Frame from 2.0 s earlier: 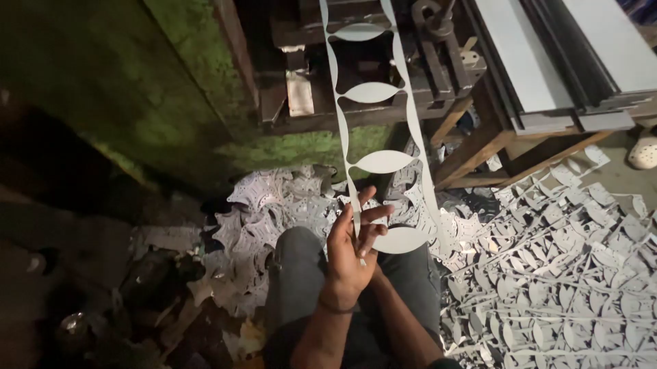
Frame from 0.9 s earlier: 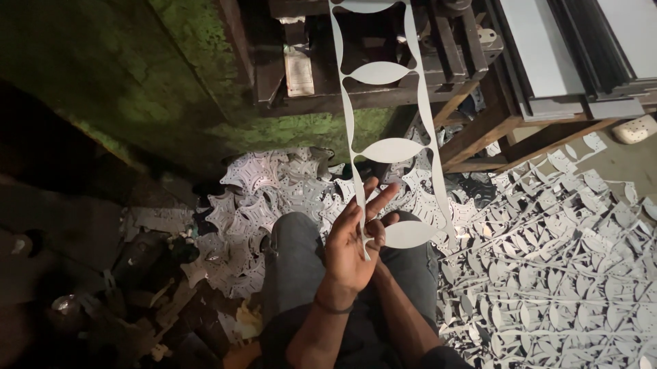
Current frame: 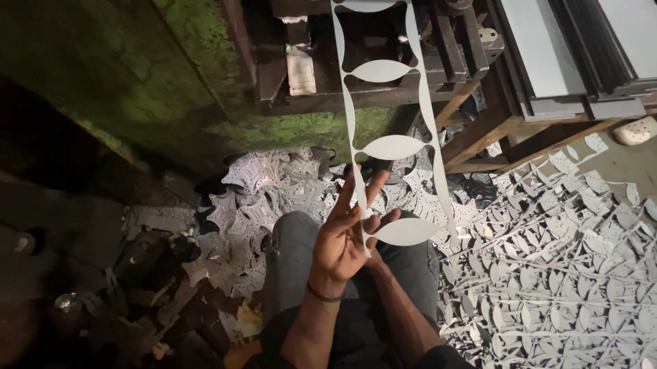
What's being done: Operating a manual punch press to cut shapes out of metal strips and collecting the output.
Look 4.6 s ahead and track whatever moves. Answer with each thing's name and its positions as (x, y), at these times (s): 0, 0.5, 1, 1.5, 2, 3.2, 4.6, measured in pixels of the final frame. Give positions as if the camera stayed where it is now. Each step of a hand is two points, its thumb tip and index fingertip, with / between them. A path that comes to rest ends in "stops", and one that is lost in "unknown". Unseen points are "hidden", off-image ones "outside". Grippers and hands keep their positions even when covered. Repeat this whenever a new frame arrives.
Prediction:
punched ladder-like metal strip: (381, 71) (392, 71) (389, 60) (396, 61) (401, 62) (398, 65) (389, 69)
left hand: (355, 211)/(356, 168) (362, 212)/(354, 171) (355, 193)/(378, 181) (361, 193)/(382, 184) (365, 194)/(384, 183) (359, 198)/(379, 188) (356, 206)/(374, 189)
right hand: (364, 223)/(356, 200) (345, 240)/(342, 226) (342, 236)/(339, 224) (341, 230)/(342, 220) (344, 231)/(342, 221) (371, 217)/(373, 214) (377, 224)/(381, 225)

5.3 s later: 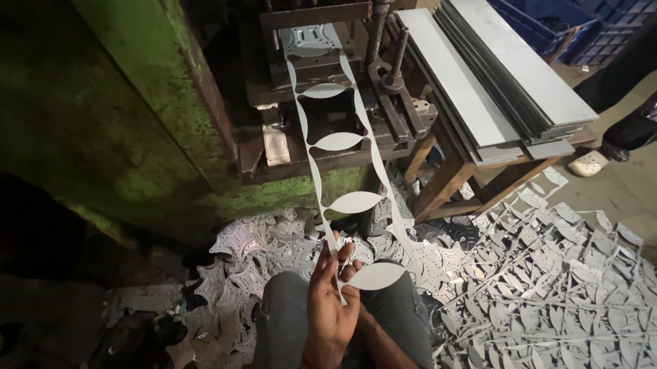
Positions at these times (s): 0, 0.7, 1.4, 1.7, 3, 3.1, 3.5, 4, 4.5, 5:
left hand: (329, 261)/(332, 239) (329, 263)/(332, 240) (314, 253)/(322, 236) (313, 245)/(327, 236) (317, 238)/(332, 243) (318, 238)/(333, 241) (321, 240)/(335, 240) (317, 241)/(336, 234) (320, 243)/(334, 248) (318, 244)/(333, 255)
right hand: (352, 274)/(353, 250) (348, 271)/(341, 265) (327, 287)/(323, 277) (331, 286)/(326, 277) (324, 297)/(322, 280) (324, 295)/(321, 281) (324, 293)/(323, 276) stops

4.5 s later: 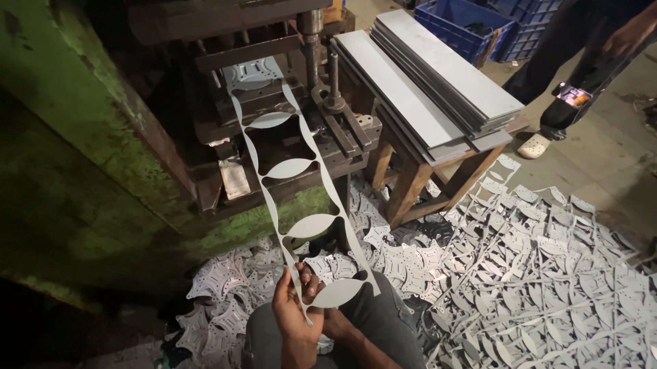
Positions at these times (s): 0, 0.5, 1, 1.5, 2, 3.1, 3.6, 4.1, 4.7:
right hand: (304, 317)/(303, 297) (305, 318)/(303, 301) (304, 316)/(303, 294) (302, 315)/(299, 298) (305, 308)/(299, 299) (304, 309)/(300, 298) (308, 327)/(306, 312) (305, 331)/(303, 317) (305, 332)/(303, 320)

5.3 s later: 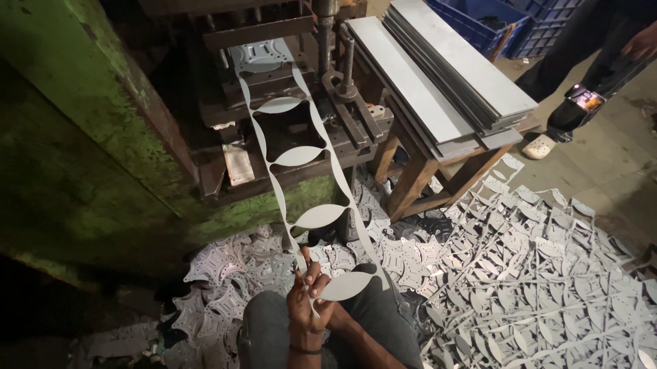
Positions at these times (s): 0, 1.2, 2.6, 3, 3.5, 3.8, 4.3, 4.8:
left hand: (295, 273)/(307, 250) (313, 300)/(308, 250) (295, 273)/(308, 252) (296, 271)/(308, 254) (306, 282)/(308, 256) (298, 276)/(308, 256) (303, 282)/(309, 255) (315, 302)/(309, 255)
right hand: (307, 301)/(304, 291) (310, 299)/(308, 294) (314, 297)/(312, 293) (311, 304)/(308, 297) (334, 290)/(319, 305) (329, 293)/(320, 306) (316, 292)/(317, 296) (319, 295)/(319, 299)

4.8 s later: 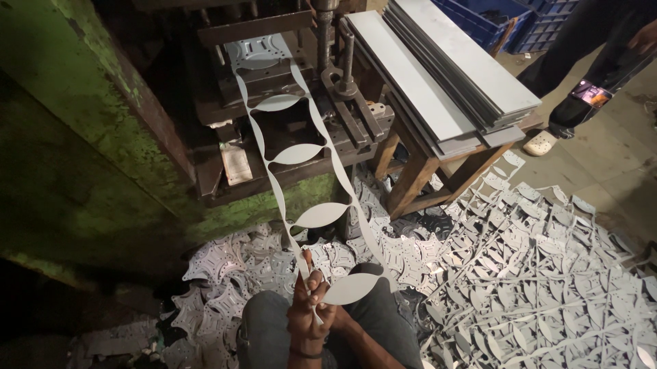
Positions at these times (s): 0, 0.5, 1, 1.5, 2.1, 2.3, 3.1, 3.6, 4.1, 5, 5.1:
left hand: (314, 302)/(309, 254) (312, 306)/(309, 253) (295, 274)/(311, 256) (299, 280)/(310, 254) (304, 287)/(309, 254) (305, 285)/(310, 252) (308, 292)/(309, 251) (294, 288)/(309, 251) (296, 275)/(309, 252) (311, 292)/(311, 253) (311, 294)/(311, 252)
right hand: (318, 293)/(318, 298) (316, 296)/(318, 296) (310, 303)/(310, 298) (329, 283)/(318, 293) (307, 305)/(300, 292) (311, 300)/(311, 290) (309, 301)/(306, 287) (315, 293)/(312, 281) (312, 300)/(309, 293) (313, 294)/(313, 292) (322, 288)/(318, 289)

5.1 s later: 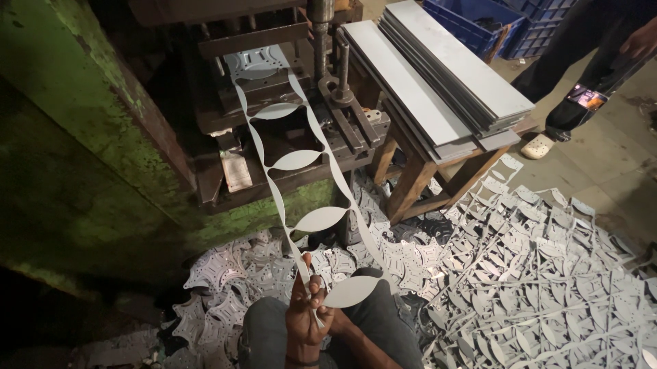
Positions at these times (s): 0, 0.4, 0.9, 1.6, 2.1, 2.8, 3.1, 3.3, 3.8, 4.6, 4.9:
left hand: (309, 299)/(309, 258) (307, 302)/(308, 258) (290, 279)/(309, 259) (301, 290)/(309, 261) (312, 307)/(310, 261) (301, 286)/(310, 259) (306, 294)/(311, 259) (301, 297)/(311, 259) (299, 286)/(310, 259) (301, 293)/(308, 261) (311, 291)/(315, 266)
right hand: (322, 294)/(318, 295) (311, 307)/(308, 296) (312, 306)/(311, 300) (309, 311)/(308, 297) (308, 310)/(303, 296) (312, 308)/(305, 294) (308, 308)/(304, 295) (308, 309)/(304, 297) (309, 310)/(306, 298) (306, 313)/(301, 299) (316, 307)/(308, 297)

